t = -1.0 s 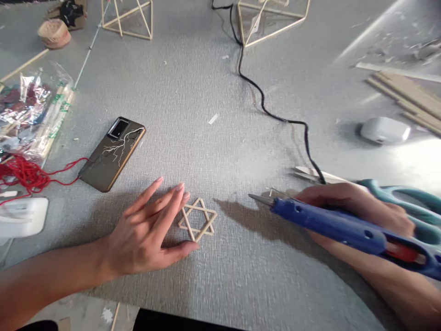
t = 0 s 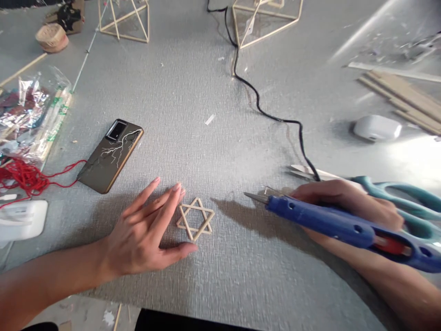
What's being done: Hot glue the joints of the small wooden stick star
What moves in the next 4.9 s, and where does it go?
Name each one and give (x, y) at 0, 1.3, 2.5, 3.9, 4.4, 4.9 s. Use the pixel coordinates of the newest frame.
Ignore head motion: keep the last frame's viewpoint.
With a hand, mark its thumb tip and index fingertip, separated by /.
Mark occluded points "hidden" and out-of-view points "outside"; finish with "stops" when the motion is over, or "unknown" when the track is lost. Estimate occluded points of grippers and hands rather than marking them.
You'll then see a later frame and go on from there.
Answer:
blue hot glue gun: (336, 225) (339, 221) (335, 220) (330, 222) (305, 210) (268, 191)
left hand: (196, 247)/(183, 190) (176, 273)/(200, 237) (178, 277)/(201, 236) (175, 244)/(178, 201) (159, 223)/(152, 221) (149, 210)/(162, 204)
right hand: (296, 209)/(297, 201) (295, 204)/(304, 203) (295, 203)/(302, 202) (293, 200)/(292, 194) (292, 197)/(290, 185) (280, 193)/(284, 168)

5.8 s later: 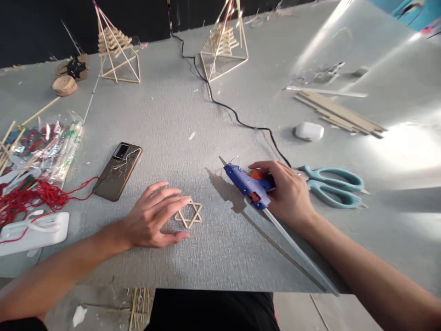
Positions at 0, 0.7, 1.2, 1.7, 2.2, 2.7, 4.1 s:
left hand: (188, 235)/(192, 203) (190, 233)/(194, 201) (191, 241)/(201, 217) (189, 239)/(198, 216) (181, 238)/(192, 217) (176, 246)/(193, 224) (181, 247)/(197, 222)

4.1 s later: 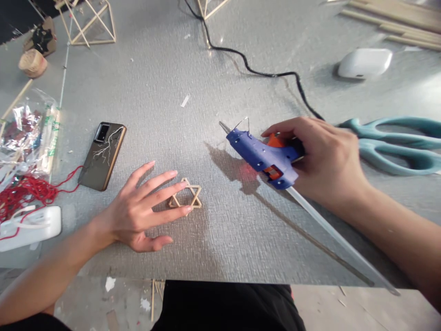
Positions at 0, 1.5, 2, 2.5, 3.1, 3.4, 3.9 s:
blue hot glue gun: (263, 159) (268, 162) (268, 173) (277, 178) (277, 222) (275, 221) (269, 215)
right hand: (269, 155)/(265, 141) (270, 160)/(268, 136) (274, 159)/(248, 138) (289, 169)/(251, 150) (271, 191)/(249, 195) (263, 191)/(248, 197) (267, 187)/(249, 190)

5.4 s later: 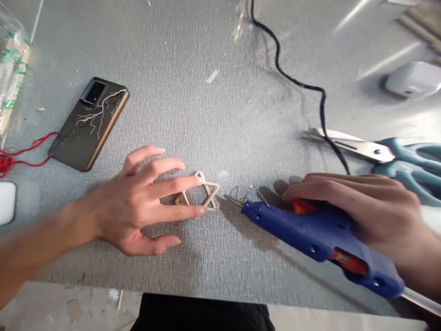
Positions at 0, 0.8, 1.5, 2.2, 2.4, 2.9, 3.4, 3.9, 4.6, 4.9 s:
blue hot glue gun: (322, 239) (298, 246) (298, 245) (300, 242) (300, 241) (300, 243) (302, 243) stops
right hand: (304, 201)/(289, 204) (320, 244)/(287, 205) (288, 213)/(284, 207) unknown

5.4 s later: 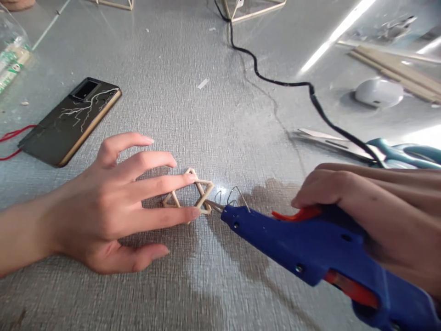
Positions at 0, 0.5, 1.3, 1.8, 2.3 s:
right hand: (296, 211)/(304, 214) (299, 208)/(304, 214) (295, 208)/(307, 213) (308, 198)/(310, 207) (298, 204)/(309, 207)

